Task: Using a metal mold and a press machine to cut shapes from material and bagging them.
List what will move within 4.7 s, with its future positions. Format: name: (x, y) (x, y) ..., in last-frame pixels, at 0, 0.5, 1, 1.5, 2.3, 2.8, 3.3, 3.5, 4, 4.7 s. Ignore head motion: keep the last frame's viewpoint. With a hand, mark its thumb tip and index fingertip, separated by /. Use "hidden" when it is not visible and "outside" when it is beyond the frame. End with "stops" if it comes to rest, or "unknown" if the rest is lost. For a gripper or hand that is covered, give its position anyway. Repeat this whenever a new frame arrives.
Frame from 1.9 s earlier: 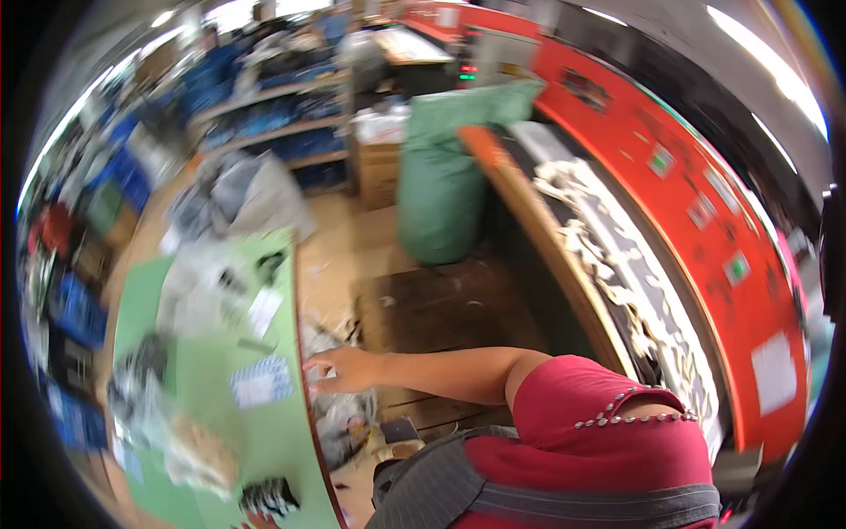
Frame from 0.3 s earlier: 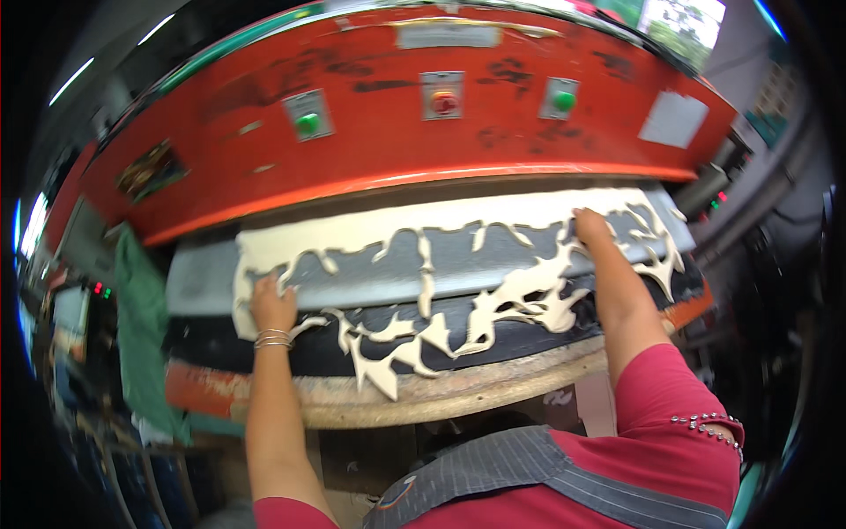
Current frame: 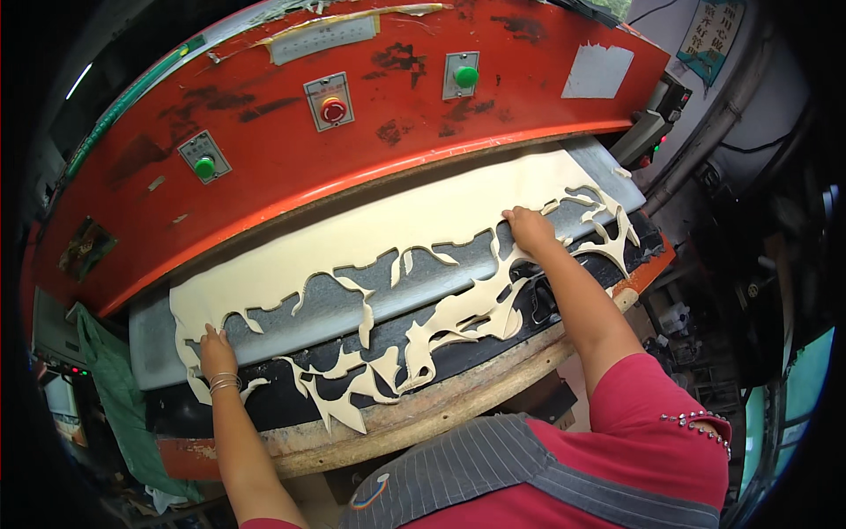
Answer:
metal cutting die: (543, 303) (543, 303) (567, 311) (423, 354) (231, 328) (237, 352) (244, 345) (241, 352) hidden hidden
large cream material sheet: (390, 231) (398, 259) (375, 269) (378, 270) (429, 309) stops
grey cutting board: (383, 264) (383, 264) (383, 264) (383, 264) (383, 264) (383, 264) (383, 264) (372, 297) (396, 325) (396, 325)
left hand: (222, 332)/(206, 326) (231, 387)/(213, 377) (294, 331)/(261, 316) (232, 319)/(237, 330) (268, 362)/(259, 349) (270, 359)/(258, 344) (267, 361)/(260, 343) (262, 368)/(257, 352) (268, 353)/(262, 340) (358, 403)/(352, 416)
right hand: (507, 213)/(516, 222) (531, 243)/(542, 254) (582, 331)/(582, 308) (507, 327)/(495, 327) (280, 334)/(277, 295) (303, 370)/(287, 318) (303, 352)/(297, 319) (296, 363)/(291, 330) (380, 324)/(385, 277) (609, 116)/(617, 106)

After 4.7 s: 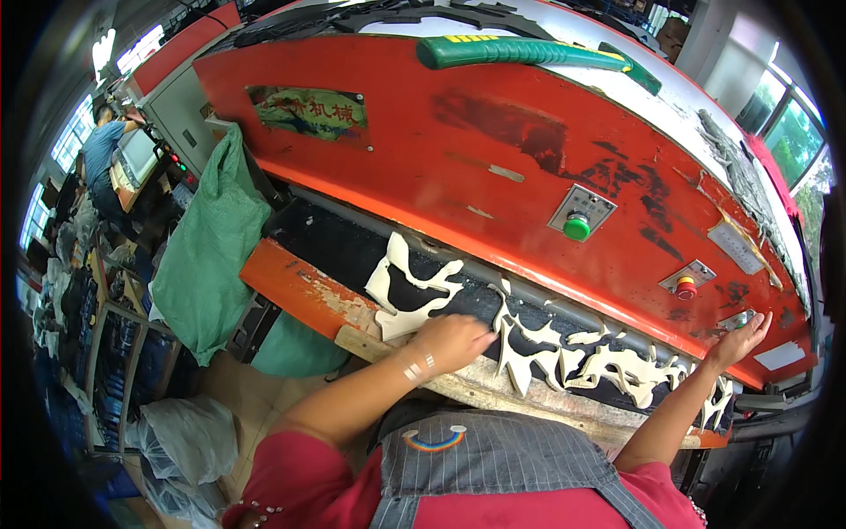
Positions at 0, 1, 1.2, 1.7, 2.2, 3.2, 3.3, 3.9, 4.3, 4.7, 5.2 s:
metal cutting die: hidden (400, 267) (380, 285) (392, 356) (477, 288) (497, 266) (498, 266) hidden hidden hidden (481, 278)
grey cutting board: (516, 284) (516, 284) (516, 284) (516, 284) (516, 284) (516, 284) (519, 293) (535, 317) stops
cream cut piece: hidden hidden (343, 289) (346, 307) (348, 322) (390, 288) stops
left hand: (495, 339)/(476, 342) (398, 302)/(399, 299) (399, 313)/(405, 294) (389, 360)/(412, 348) (351, 315)/(335, 304) (451, 276)/(443, 273) (452, 281)/(450, 269) (650, 234)/(625, 242) (467, 402)/(446, 403) (457, 398)/(438, 399) (433, 328)/(438, 297)
right hand: (761, 312)/(769, 308) (412, 293)/(426, 249) (391, 313)/(416, 265) (409, 367)/(403, 334) (489, 282)/(514, 281) (508, 297)/(517, 272) (506, 298)/(520, 268) (762, 293)/(772, 304) (728, 306)/(734, 293) (558, 273)/(571, 250) (485, 297)/(472, 273)

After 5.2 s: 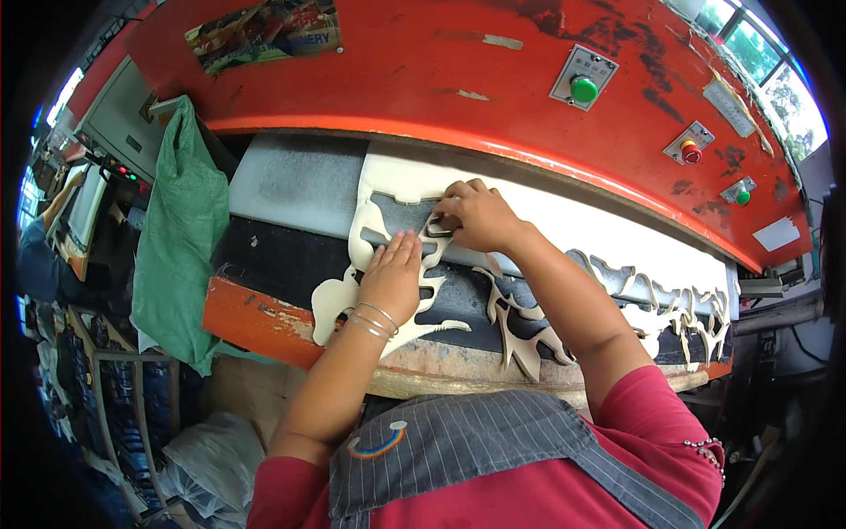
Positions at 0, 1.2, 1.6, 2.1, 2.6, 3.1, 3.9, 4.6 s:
metal cutting die: (446, 218) (498, 287) (518, 213) (525, 213) (524, 213) (556, 210) stops
cream cut piece: hidden (398, 250) (459, 229) (462, 234) (361, 290) (352, 238) stops
left hand: (417, 271)/(413, 238) (363, 248)/(400, 243) (469, 222)/(450, 201) (468, 229)/(449, 210) (357, 286)/(338, 272) (524, 215)/(514, 202) (552, 333)/(534, 339) (540, 331)/(526, 335)
right hand: (462, 223)/(442, 202) (494, 290)/(487, 279) (526, 208)/(515, 184) (506, 243)/(535, 231) (504, 243)/(534, 236) (598, 253)/(630, 220) (603, 370)/(610, 322) (570, 275)/(563, 241)

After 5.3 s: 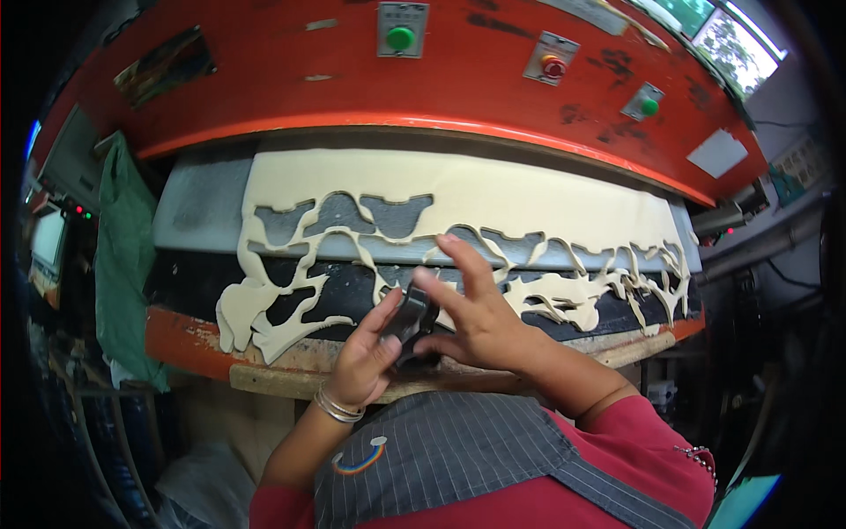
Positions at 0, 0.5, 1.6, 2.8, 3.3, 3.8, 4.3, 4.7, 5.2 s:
metal cutting die: (410, 324) (432, 343) (470, 182) hidden hidden (477, 326) (439, 451) (454, 476) (456, 500)
cream cut piece: hidden (385, 332) (313, 368) stops
left hand: (398, 339)/(402, 290) (383, 312)/(418, 316) (433, 219)/(425, 206) (438, 296)/(416, 299) (473, 420)/(454, 414) (449, 442)/(444, 432) (413, 410)/(452, 403) (450, 470)/(454, 440) (427, 472)/(439, 447)
right hand: (422, 337)/(418, 278) (435, 327)/(423, 303) (495, 220)/(493, 186) (613, 266)/(614, 241) (504, 406)/(505, 397) (482, 345)/(472, 321) (460, 451)/(435, 451) (457, 452)/(470, 394) (444, 465)/(464, 427)

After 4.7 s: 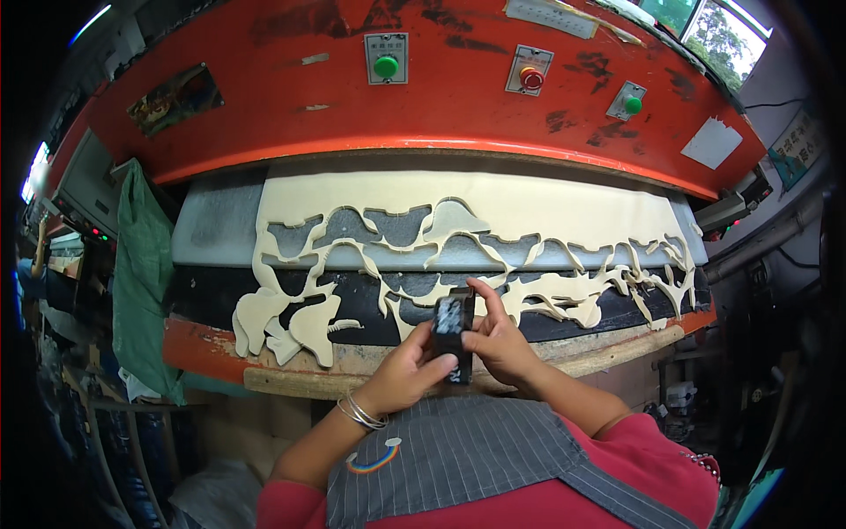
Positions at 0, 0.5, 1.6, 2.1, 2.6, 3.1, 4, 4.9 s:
metal cutting die: (452, 336) (451, 345) (519, 190) (507, 190) (517, 186) (536, 161) hidden (503, 157)
cream cut piece: hidden (419, 335) (341, 221) stops
thin cream cut piece: (455, 220) (455, 220) (469, 204) (474, 208) (399, 268) (369, 253) stops
left hand: (449, 354)/(453, 325) (421, 340)/(436, 324) (456, 207)/(449, 202) (465, 211)/(459, 203) (386, 268)/(378, 262) (401, 127)/(394, 137) (472, 322)/(461, 318) (497, 276)/(487, 244)
right hand: (458, 337)/(469, 285) (443, 355)/(460, 278) (517, 229)/(533, 208) (504, 231)/(525, 212) (512, 225)/(531, 207) (657, 128)/(672, 111) (531, 342)/(528, 311) (526, 185)/(505, 138)

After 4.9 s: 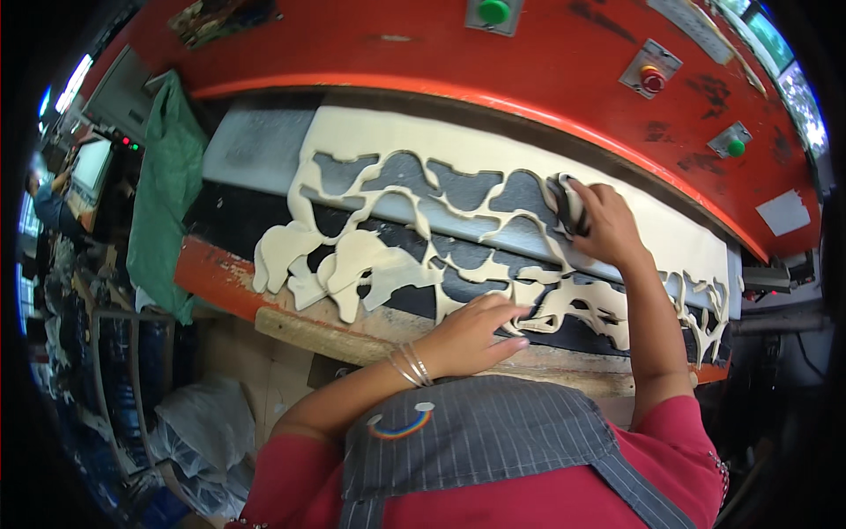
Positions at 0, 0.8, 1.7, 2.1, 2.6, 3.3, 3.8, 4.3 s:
metal cutting die: (568, 206) (524, 363) (611, 205) (615, 212) (622, 219) hidden hidden (626, 184)
grey cutting board: (482, 192) (482, 192) (482, 192) (482, 192) (507, 223) (525, 197) stops
cream cut piece: (574, 204) (505, 359) (432, 267) stops
left hand: (523, 349)/(523, 306) (530, 378)/(531, 331) (581, 223)/(572, 208) (582, 223)/(573, 215) (584, 226)/(573, 206) (556, 306)/(543, 296) (562, 363)/(564, 337) (622, 305)/(613, 303)
right hand: (581, 240)/(576, 181) (527, 347)/(516, 333) (621, 221)/(625, 205) (621, 246)/(633, 215) (642, 244)/(660, 216) (631, 314)/(639, 281) (583, 366)/(594, 340) (633, 212)/(629, 171)

